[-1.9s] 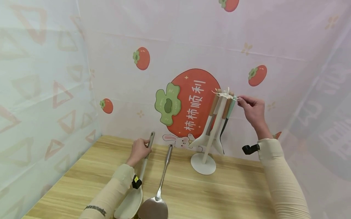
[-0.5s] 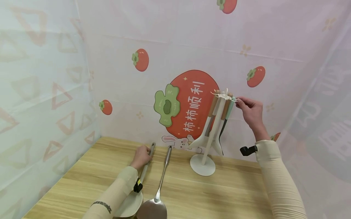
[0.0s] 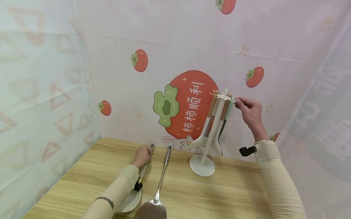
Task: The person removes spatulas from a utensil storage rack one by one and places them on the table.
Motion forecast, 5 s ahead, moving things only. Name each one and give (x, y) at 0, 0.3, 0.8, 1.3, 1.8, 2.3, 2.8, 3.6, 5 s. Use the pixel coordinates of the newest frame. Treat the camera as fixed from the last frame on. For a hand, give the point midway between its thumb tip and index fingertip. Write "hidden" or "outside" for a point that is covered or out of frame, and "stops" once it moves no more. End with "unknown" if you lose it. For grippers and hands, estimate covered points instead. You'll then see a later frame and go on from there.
beige spatula with gray handle: (140, 177) (140, 179) (141, 179) (141, 178) (151, 154) stops
left hand: (145, 159) (147, 160) (148, 159) (147, 154) (158, 145) (182, 132) (195, 126) (207, 113) (208, 109)

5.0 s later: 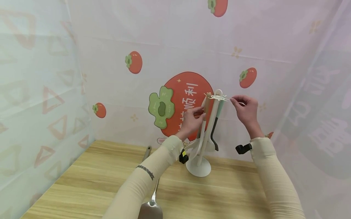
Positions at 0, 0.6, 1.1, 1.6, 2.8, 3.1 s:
white spatula with wooden handle: (203, 128) (203, 128) (201, 128) (200, 128) (194, 129) (191, 130)
left hand: (203, 110) (205, 110) (204, 111) (203, 109) (197, 108) (195, 108)

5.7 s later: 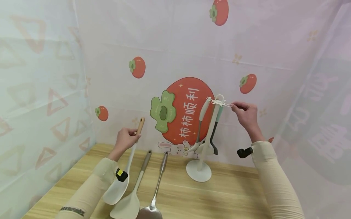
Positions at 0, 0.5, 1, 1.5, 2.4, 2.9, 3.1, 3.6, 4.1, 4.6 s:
white spatula with wooden handle: (130, 161) (121, 168) (118, 173) (119, 173) (120, 173) (118, 175) (118, 174) (119, 175) stops
left hand: (136, 132) (128, 140) (125, 147) (126, 150) (127, 156) (124, 161) (124, 161) (126, 160) (140, 146) (163, 136)

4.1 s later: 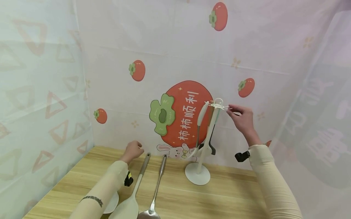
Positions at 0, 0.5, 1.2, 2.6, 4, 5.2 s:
white spatula with steel shaft and white handle: (197, 134) (197, 134) (197, 134) (197, 136) (196, 137) (185, 143)
left hand: (139, 149) (163, 139) (185, 124) (199, 115) (200, 113) (188, 116)

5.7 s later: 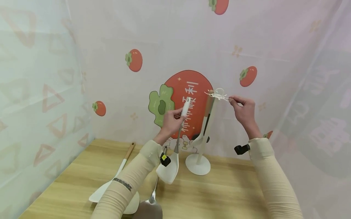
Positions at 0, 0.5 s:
white spatula with steel shaft and white handle: (178, 140) (170, 142)
left hand: (183, 111) (174, 113)

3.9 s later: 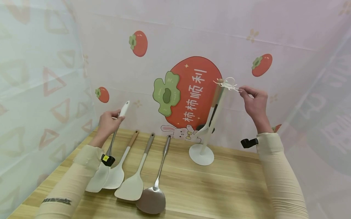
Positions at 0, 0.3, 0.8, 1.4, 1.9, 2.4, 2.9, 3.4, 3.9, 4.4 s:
white spatula with steel shaft and white handle: (111, 145) (106, 145) (102, 145) (98, 147) (99, 151) (96, 150) (93, 152) (92, 155) stops
left hand: (119, 113) (114, 114) (110, 114) (107, 117) (109, 122) (112, 126) (112, 131) (112, 135) stops

